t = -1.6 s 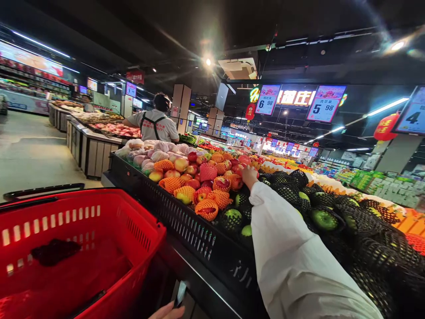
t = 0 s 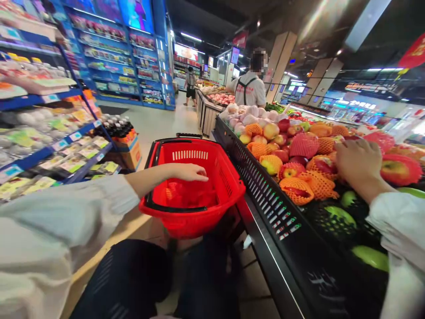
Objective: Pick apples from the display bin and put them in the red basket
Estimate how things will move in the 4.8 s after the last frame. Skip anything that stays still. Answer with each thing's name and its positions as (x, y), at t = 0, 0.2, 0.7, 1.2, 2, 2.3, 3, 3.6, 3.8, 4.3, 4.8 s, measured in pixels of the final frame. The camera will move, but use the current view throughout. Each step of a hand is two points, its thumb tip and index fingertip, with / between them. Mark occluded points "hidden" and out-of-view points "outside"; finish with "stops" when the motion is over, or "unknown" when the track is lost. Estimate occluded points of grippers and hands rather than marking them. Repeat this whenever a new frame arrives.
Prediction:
orange foam fruit net: hidden hidden hidden hidden (276, 103) (332, 132) (344, 139) (336, 145) (330, 145) stops
bunch of red and orange foam nets: (189, 192) (189, 192) (189, 192) (207, 183) (286, 142) (311, 146) (303, 140) stops
left hand: (208, 177)/(204, 179) (209, 192)/(204, 191) unknown
right hand: (339, 151)/(338, 149) (338, 150)/(339, 150) (339, 151)/(343, 154) (340, 152)/(342, 152) (325, 116)/(328, 102) (345, 124)/(360, 101) (366, 141)/(374, 130) (339, 149)/(358, 141) (333, 147)/(345, 150) (344, 153)/(348, 146) (304, 163)/(317, 159)

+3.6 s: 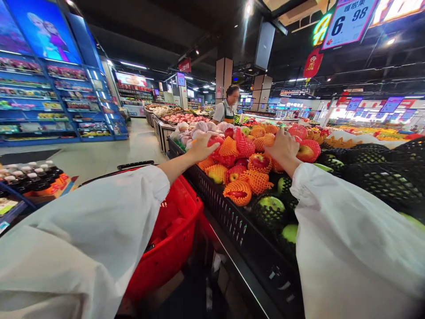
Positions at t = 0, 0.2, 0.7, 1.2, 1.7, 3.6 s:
bunch of red and orange foam nets: (231, 147) (231, 147) (231, 147) (231, 147) (231, 147) (222, 143)
red apple in orange foam net: (260, 163) (260, 163) (260, 163) (255, 161) (257, 161) (266, 148)
left hand: (218, 144)/(217, 138) (211, 144)/(212, 146) (242, 162)/(246, 163) (242, 159)/(242, 159) (246, 165)/(244, 160) (228, 136)/(233, 144)
right hand: (266, 144)/(277, 135) (262, 144)/(273, 144) (270, 146)/(272, 140) (245, 163)/(256, 157) (251, 168)/(258, 157) (254, 153)/(275, 138)

